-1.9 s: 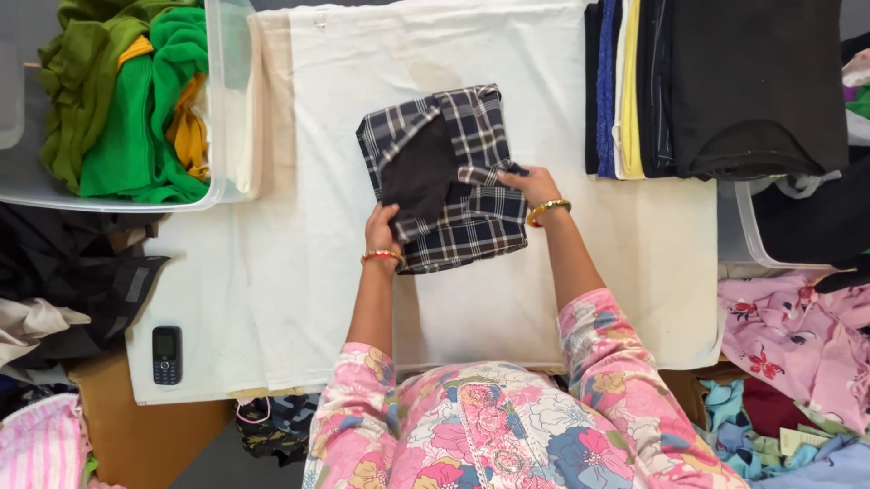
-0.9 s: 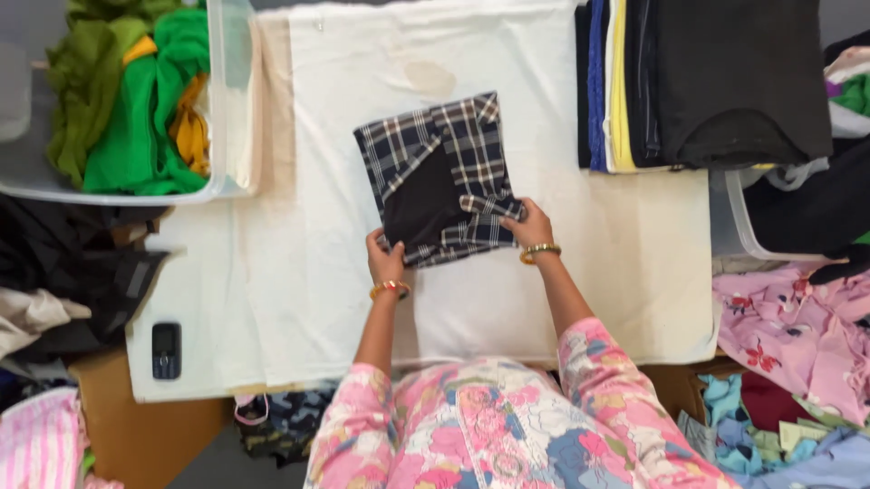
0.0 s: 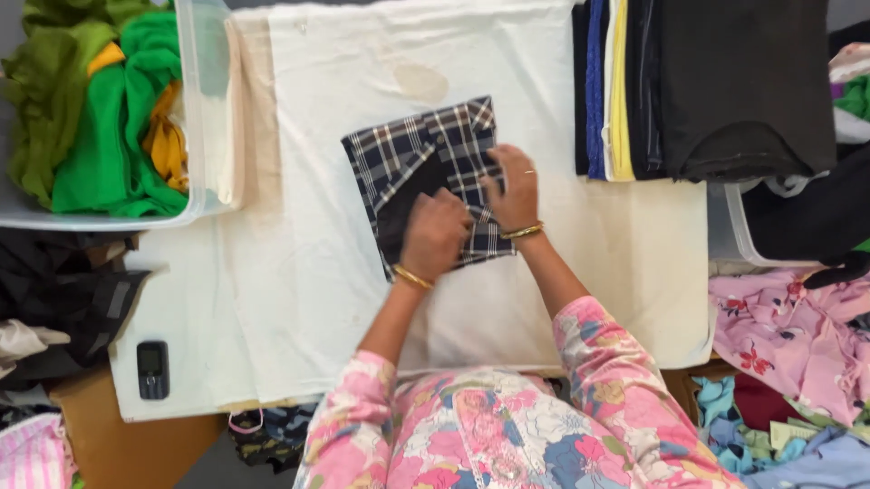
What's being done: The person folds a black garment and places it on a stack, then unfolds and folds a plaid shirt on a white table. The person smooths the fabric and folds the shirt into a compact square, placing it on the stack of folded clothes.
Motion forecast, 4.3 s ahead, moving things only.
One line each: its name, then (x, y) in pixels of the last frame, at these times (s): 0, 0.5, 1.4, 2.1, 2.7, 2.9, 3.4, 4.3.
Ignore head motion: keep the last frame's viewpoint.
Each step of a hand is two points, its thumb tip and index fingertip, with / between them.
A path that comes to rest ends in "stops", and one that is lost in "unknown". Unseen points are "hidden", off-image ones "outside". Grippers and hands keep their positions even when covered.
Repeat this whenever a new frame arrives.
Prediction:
left hand: (466, 230)/(470, 217) (429, 206)/(419, 178) (389, 176)/(380, 160) (386, 177)/(388, 189) (434, 187)/(420, 154) (440, 193)/(423, 157) (441, 187)/(422, 146) (399, 237)/(373, 231)
right hand: (482, 178)/(491, 151) (450, 208)/(456, 175) (450, 177)/(456, 134) (498, 178)/(508, 159) (449, 195)/(451, 154) (444, 197)/(445, 157) (441, 186)/(442, 145) (502, 227)/(518, 207)

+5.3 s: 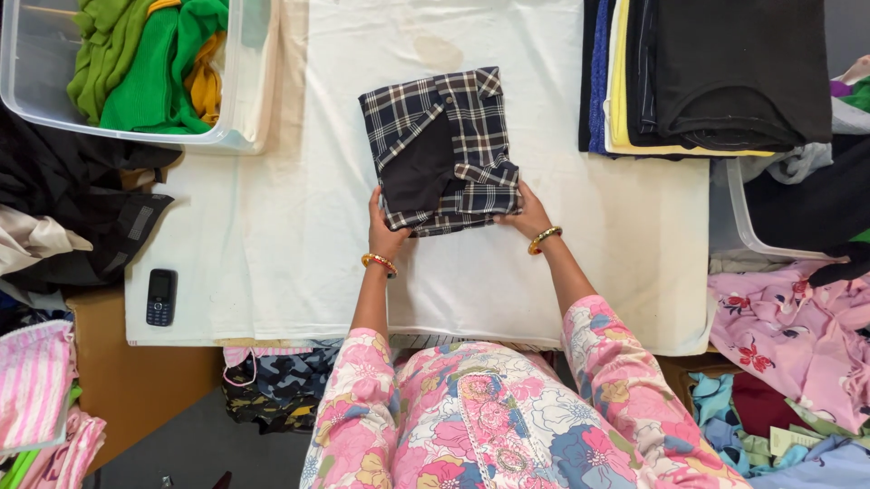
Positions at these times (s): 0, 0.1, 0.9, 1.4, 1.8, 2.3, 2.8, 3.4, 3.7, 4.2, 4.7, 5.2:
folded navy plaid shirt: (440, 151) (441, 151) (441, 158) (444, 167) (443, 169) (443, 185) (443, 184) (444, 174) (444, 174) (444, 174) (450, 177) (458, 179)
left hand: (409, 228)/(377, 185) (414, 227)/(378, 181) (395, 262)/(398, 245) (391, 242)/(398, 237) (410, 200)/(399, 193) (414, 238)/(406, 238) (406, 233)/(381, 222) (450, 170)/(444, 136) (450, 172)/(443, 137) (427, 254)/(429, 227) (414, 228)/(389, 220) (430, 228)/(421, 219)
right hand: (497, 220)/(511, 175) (493, 217)/(507, 174) (503, 257)/(495, 236) (524, 226)/(520, 218) (497, 189)/(503, 184) (504, 220)/(524, 207) (506, 219)/(526, 202) (455, 166)/(463, 129) (454, 164)/(460, 126) (505, 240)/(502, 210) (501, 224)/(518, 205) (509, 212)/(510, 205)

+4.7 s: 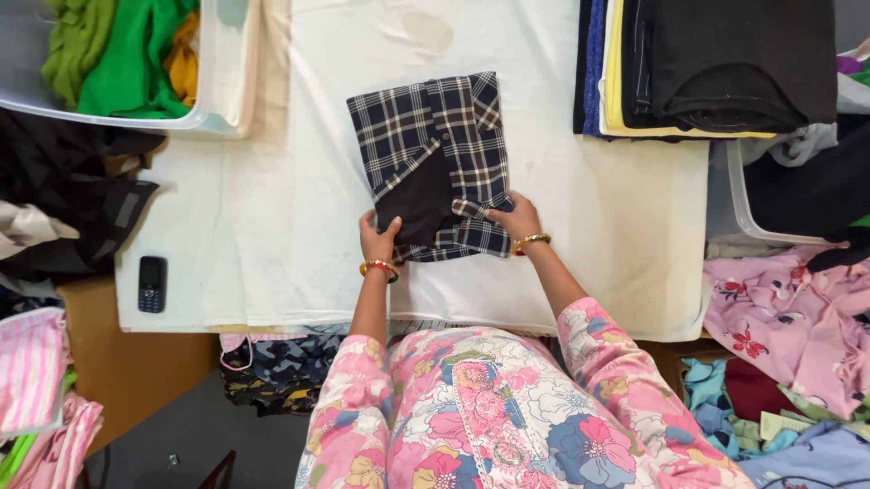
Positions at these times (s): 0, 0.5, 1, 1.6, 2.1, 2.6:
folded navy plaid shirt: (432, 166) (440, 167) (454, 187) (717, 162) outside outside
left hand: (399, 218)/(373, 210) (413, 218)/(405, 208) (414, 231)/(415, 210) (627, 135)/(642, 112) (665, 43)/(670, 11) (660, 51)/outside
right hand: (486, 212)/(503, 192) (493, 201)/(494, 193) (506, 216)/(504, 204) (823, 174)/(824, 141) (790, 47)/(817, 22) (824, 33)/outside

